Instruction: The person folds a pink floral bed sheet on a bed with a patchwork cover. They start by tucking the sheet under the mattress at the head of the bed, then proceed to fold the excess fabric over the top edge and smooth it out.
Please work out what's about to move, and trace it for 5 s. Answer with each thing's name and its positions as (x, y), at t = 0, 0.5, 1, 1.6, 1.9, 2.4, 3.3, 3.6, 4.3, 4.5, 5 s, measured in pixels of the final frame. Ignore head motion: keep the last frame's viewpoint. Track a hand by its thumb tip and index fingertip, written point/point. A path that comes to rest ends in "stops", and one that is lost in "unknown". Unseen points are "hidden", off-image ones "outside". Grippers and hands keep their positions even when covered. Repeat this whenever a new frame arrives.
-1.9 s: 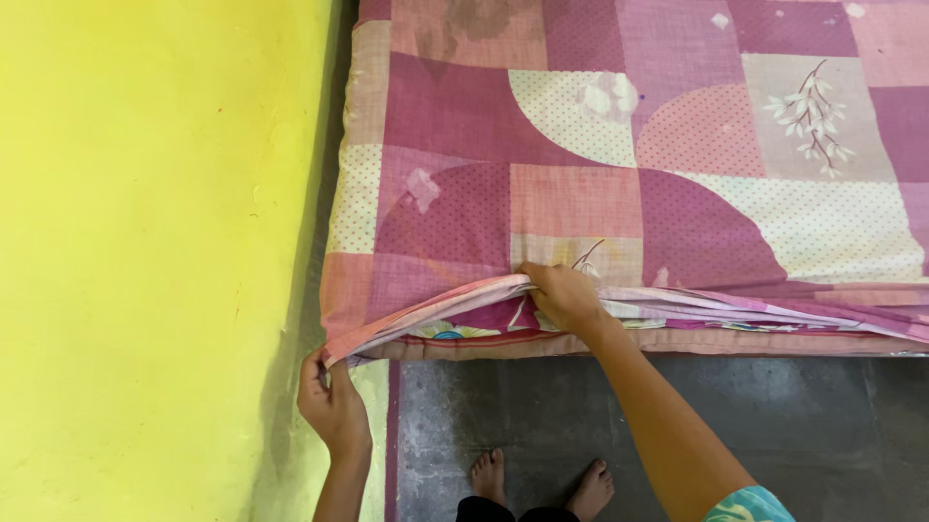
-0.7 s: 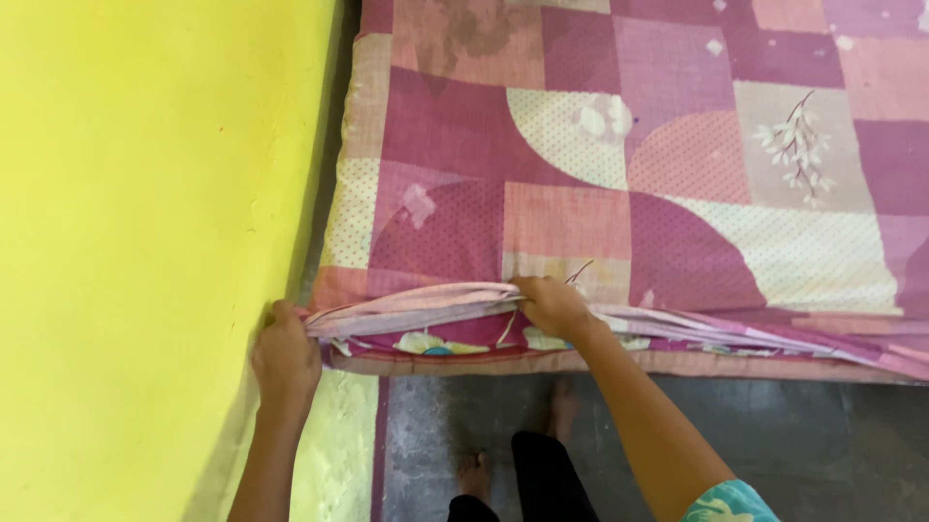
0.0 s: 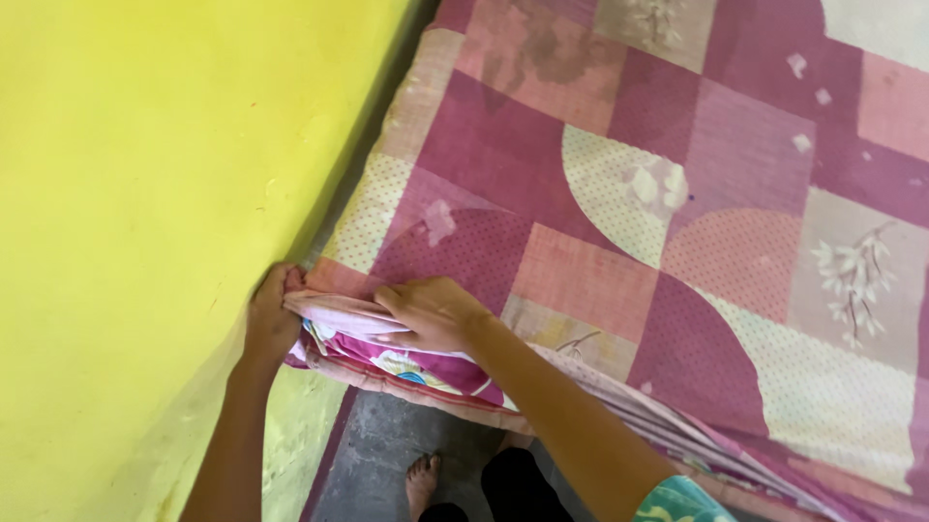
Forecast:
pink patchwork bed sheet: (653, 239) (631, 203) (630, 189) (631, 173) (633, 172) (631, 176) (642, 144) (647, 133) (669, 109) (681, 99) (682, 80)
left hand: (292, 283)/(298, 272) (319, 279)/(316, 267) (332, 239)/(322, 220) (331, 233)/(296, 185) (340, 235)/(298, 203) (356, 251)/(334, 229) (364, 147)/(365, 150) (414, 110)/(401, 103) (405, 124)/(397, 121) (404, 118)/(397, 117) (422, 106)/(418, 105)
right hand: (378, 345)/(390, 309) (335, 303)/(335, 253) (342, 249)/(318, 219) (344, 207)/(334, 211) (332, 184)/(324, 197) (353, 144)/(339, 162) (387, 160)/(368, 148) (418, 118)/(401, 103) (419, 107)/(399, 97) (443, 79)/(419, 63) (452, 43)/(428, 47)

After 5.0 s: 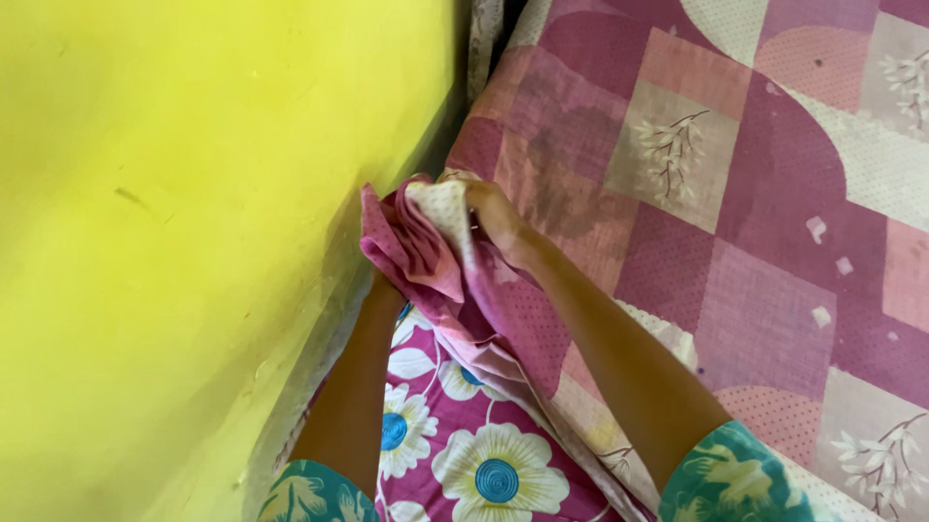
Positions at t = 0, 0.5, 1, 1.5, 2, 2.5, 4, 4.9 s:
pink patchwork bed sheet: (690, 254) (695, 241) (701, 227) (701, 223) (727, 203) (732, 206) (732, 203) (739, 200)
left hand: (427, 241)/(423, 236) (439, 208)/(438, 205) (431, 200)/(431, 196) (438, 207)/(438, 202) (456, 167)/(459, 164) (451, 161)/(449, 159) (473, 111)/(460, 150) (483, 127)/(486, 154)
right hand: (457, 204)/(433, 201) (450, 204)/(424, 194) (458, 180)/(445, 173) (485, 148)/(473, 151) (509, 193)/(490, 184) (460, 154)/(465, 135) (519, 127)/(513, 121) (508, 130)/(511, 145)

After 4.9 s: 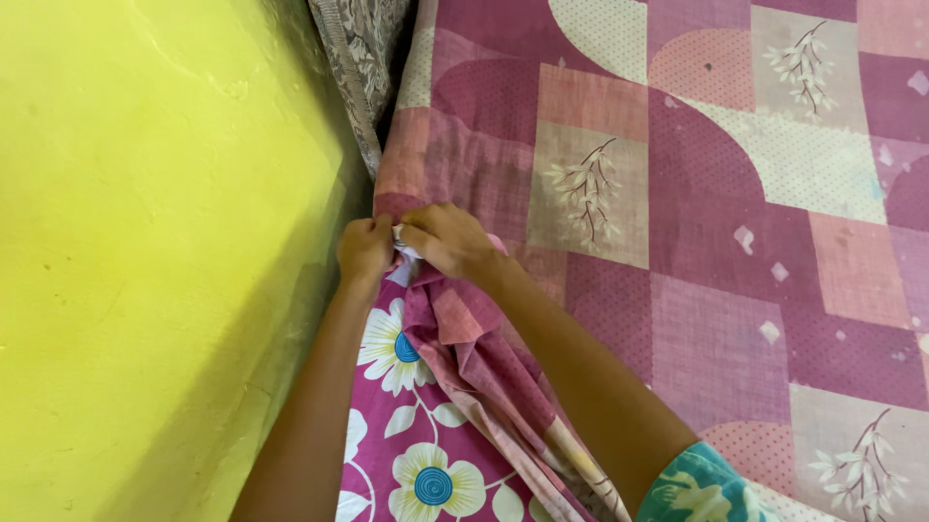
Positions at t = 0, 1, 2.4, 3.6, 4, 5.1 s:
pink patchwork bed sheet: (660, 249) (660, 248) (664, 236) (675, 195) (679, 186) (661, 170)
left hand: (386, 216)/(397, 240) (465, 195)/(459, 195) (443, 147)/(437, 163) (457, 144)/(428, 144) (435, 83)/(427, 115) (440, 31)/(443, 39)
right hand: (405, 230)/(414, 241) (417, 175)/(434, 189) (479, 140)/(490, 164) (478, 89)/(475, 87) (475, 122)/(475, 119) (443, 83)/(448, 42)

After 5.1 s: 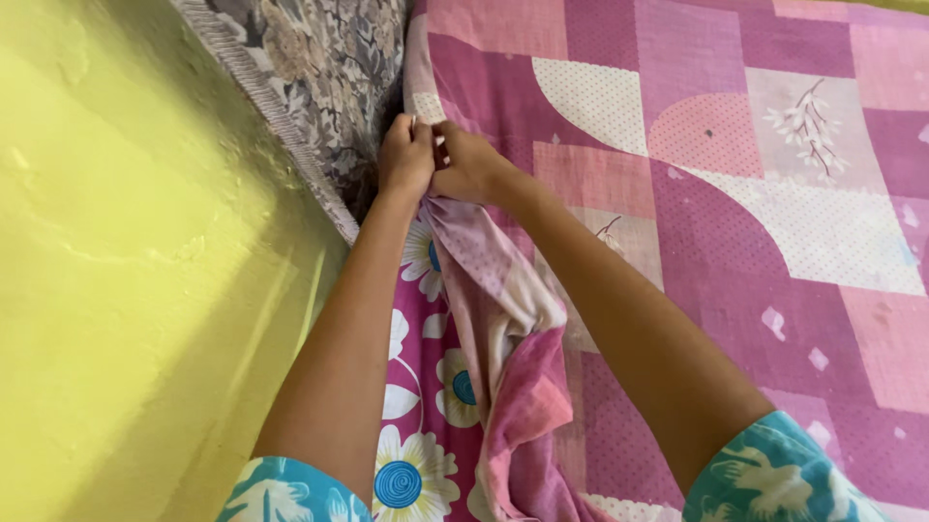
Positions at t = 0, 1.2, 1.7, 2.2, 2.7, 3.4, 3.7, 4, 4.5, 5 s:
pink patchwork bed sheet: (675, 261) (659, 248) (671, 237) (687, 236) (691, 240) (731, 253) (755, 265) (779, 287) (892, 314) outside
left hand: (423, 121)/(427, 127) (439, 187)/(404, 170) (429, 191)/(418, 147) (398, 203)/(392, 164) (444, 245)/(419, 201) (467, 265)/(429, 213) (470, 269)/(437, 224) (499, 307)/(468, 257) (664, 267)/(715, 208) (677, 247)/(672, 193)
right hand: (429, 179)/(432, 133) (436, 133)/(448, 156) (449, 96)/(453, 124) (488, 120)/(497, 142) (470, 280)/(491, 213) (599, 232)/(587, 189) (597, 294)/(624, 228) (616, 336)/(631, 262) (695, 309)/(707, 238) (735, 404)/(766, 392)

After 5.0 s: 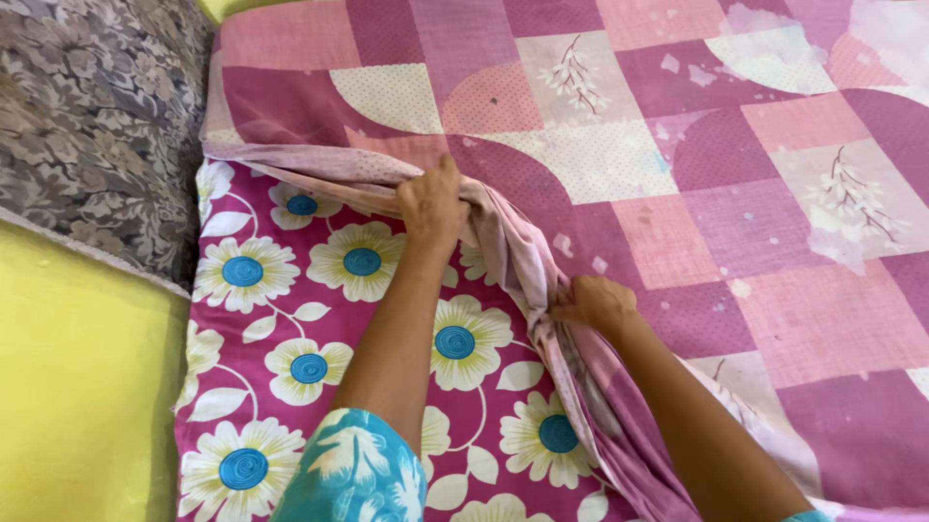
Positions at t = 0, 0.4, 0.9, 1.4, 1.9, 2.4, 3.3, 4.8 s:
pink patchwork bed sheet: (653, 210) (668, 197) (695, 146) (694, 97) (696, 66) (675, 77) (549, 103) (519, 85)
left hand: (462, 201)/(441, 157) (438, 168)/(414, 149) (473, 183)/(469, 166) (513, 200)/(486, 171) (528, 168)/(502, 129) (545, 198)/(512, 164) (448, 234)/(424, 201) (426, 215)/(400, 174)
right hand: (551, 320)/(581, 303) (543, 296)/(561, 266) (693, 205)/(731, 215) (745, 135)/(739, 131) (721, 131)/(714, 70) (655, 167)/(682, 113) (474, 247)/(474, 211) (473, 204)/(438, 178)

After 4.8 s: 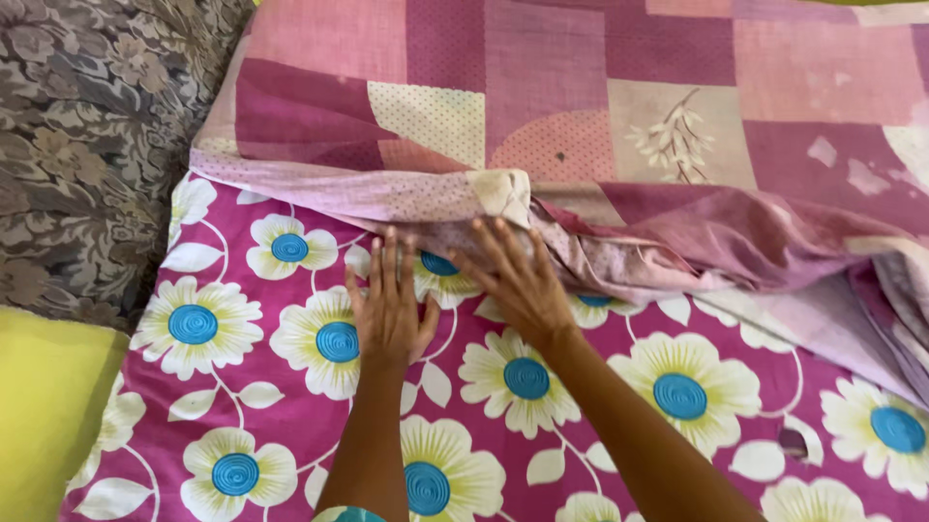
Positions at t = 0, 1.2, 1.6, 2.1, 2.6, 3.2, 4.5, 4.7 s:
pink patchwork bed sheet: (595, 152) (546, 89) (544, 94) (533, 90) (543, 90) (545, 87) (422, 56) (395, 51)
left hand: (436, 288)/(413, 233) (457, 201)/(451, 155) (460, 207)/(452, 162) (458, 205)/(447, 163) (459, 209)/(446, 165) (456, 210)/(444, 168) (259, 184)/(231, 142) (249, 185)/(186, 142)
right hand: (499, 285)/(460, 248) (522, 160)/(515, 130) (525, 161)/(518, 129) (523, 162)/(517, 128) (523, 162)/(519, 128) (525, 160)/(519, 126) (240, 182)/(245, 139) (223, 169)/(213, 140)

